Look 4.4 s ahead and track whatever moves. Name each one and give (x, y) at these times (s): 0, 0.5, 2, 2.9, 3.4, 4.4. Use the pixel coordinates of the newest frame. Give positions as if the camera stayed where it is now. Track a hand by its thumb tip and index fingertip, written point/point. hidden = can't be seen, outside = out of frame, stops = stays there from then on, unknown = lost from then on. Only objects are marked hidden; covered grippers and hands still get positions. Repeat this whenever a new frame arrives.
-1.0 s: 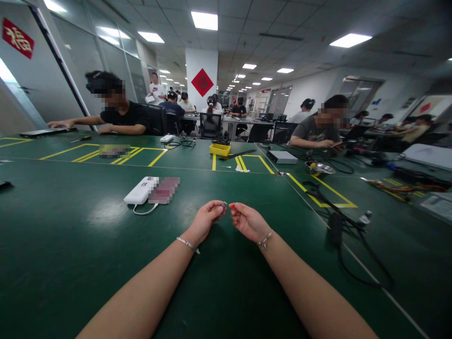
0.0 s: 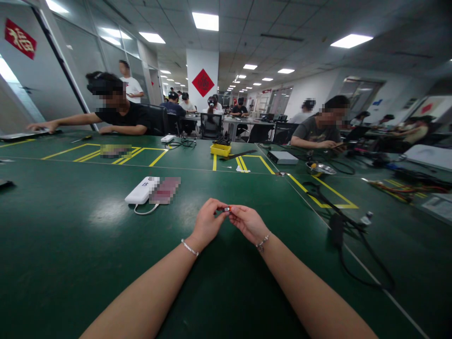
small orange-red plastic connector: (230, 209) (232, 212) hidden (306, 214) stops
left hand: (227, 213)/(229, 209) (230, 216)/(233, 212) (215, 215)/(216, 208) (223, 222)/(221, 209) (225, 223)/(224, 211) (216, 218)/(222, 216)
right hand: (233, 209)/(229, 208) (234, 212)/(233, 211) (298, 207)/(300, 205) (237, 215)/(235, 202) (275, 208)/(269, 200) unknown

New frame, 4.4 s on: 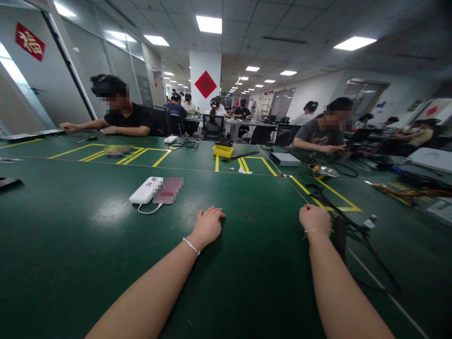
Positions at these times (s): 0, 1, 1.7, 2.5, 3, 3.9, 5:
small orange-red plastic connector: (309, 216) (309, 216) (280, 214) (237, 210) (236, 210) (238, 210) (242, 207)
left hand: (220, 219)/(226, 217) (229, 215)/(230, 208) (230, 216)/(232, 209) (227, 214)/(232, 205) (229, 216)/(233, 209) (230, 216)/(229, 212) (230, 215)/(233, 210)

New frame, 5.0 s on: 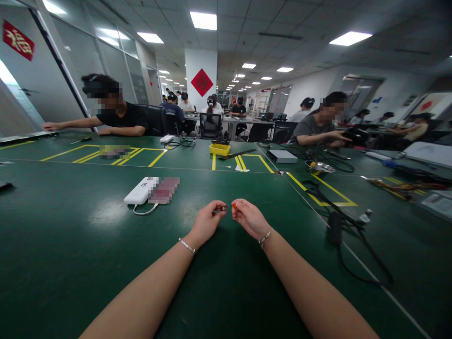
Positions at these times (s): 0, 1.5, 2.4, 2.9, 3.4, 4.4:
small orange-red plastic connector: (234, 204) (230, 206) (223, 206) hidden hidden hidden
left hand: (224, 213)/(227, 208) (225, 213)/(223, 208) (220, 210)/(219, 209) (220, 211)/(220, 211) (227, 217)/(226, 210) (221, 222)/(222, 213)
right hand: (238, 203)/(234, 205) (234, 210)/(234, 205) (226, 212)/(223, 203) (227, 212)/(223, 205) (231, 206)/(229, 204) (309, 209)/(308, 210)

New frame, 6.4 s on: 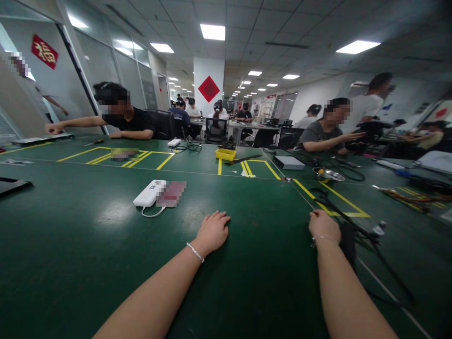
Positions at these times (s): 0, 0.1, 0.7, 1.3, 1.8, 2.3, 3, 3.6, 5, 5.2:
small orange-red plastic connector: hidden hidden (315, 225) (286, 215) (266, 208) (242, 216) (242, 214) stops
left hand: (227, 227)/(231, 219) (228, 226)/(230, 220) (237, 220)/(238, 225) (231, 216)/(232, 216) (232, 217)/(232, 215) (234, 219)/(235, 217) stops
right hand: (312, 214)/(312, 215) (307, 212)/(307, 211) (236, 223)/(227, 212) (305, 222)/(303, 217) (271, 208)/(268, 205) (243, 212)/(243, 211) (243, 213)/(241, 210) (242, 211)/(238, 213) (244, 212)/(240, 208) (243, 213)/(241, 208)

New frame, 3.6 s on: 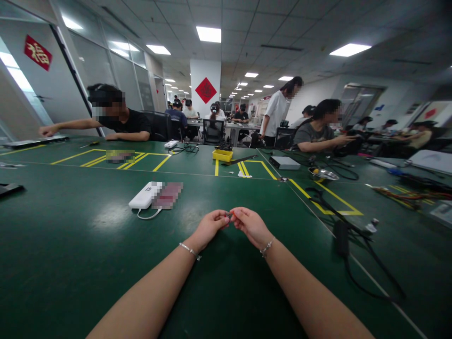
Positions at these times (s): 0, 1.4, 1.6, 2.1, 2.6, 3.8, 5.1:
left hand: (230, 220)/(232, 218) (231, 220)/(234, 216) (231, 220)/(231, 217) (231, 224)/(225, 219) (229, 220)/(231, 214) (223, 213)/(228, 213) (228, 220)/(224, 211)

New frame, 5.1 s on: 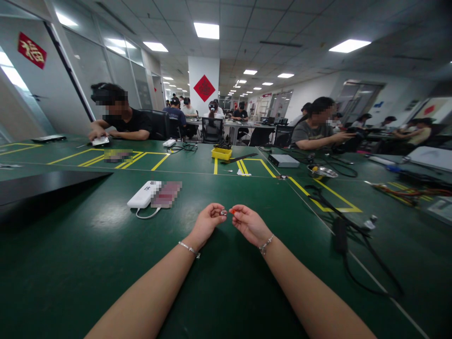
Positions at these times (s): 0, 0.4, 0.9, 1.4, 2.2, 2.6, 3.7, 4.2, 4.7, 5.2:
small orange-red plastic connector: (233, 212) (233, 214) (232, 210) (231, 212) (226, 210) (225, 210) (231, 213) (298, 215) (305, 217) (305, 217)
left hand: (227, 218)/(223, 209) (228, 218)/(225, 214) (225, 212)/(227, 220) (224, 212)/(228, 221) (221, 207)/(225, 218) (219, 207)/(222, 217) (228, 213)/(231, 220) (223, 221)/(225, 215) (225, 222)/(226, 213) (228, 224)/(225, 211)
right hand: (236, 214)/(236, 210) (236, 210)/(233, 210) (235, 213)/(234, 209) (234, 213)/(233, 209) (227, 216)/(225, 205) (227, 217)/(224, 205) (234, 208)/(232, 205) (301, 214)/(298, 214) (269, 203)/(266, 197) (261, 211)/(257, 206)

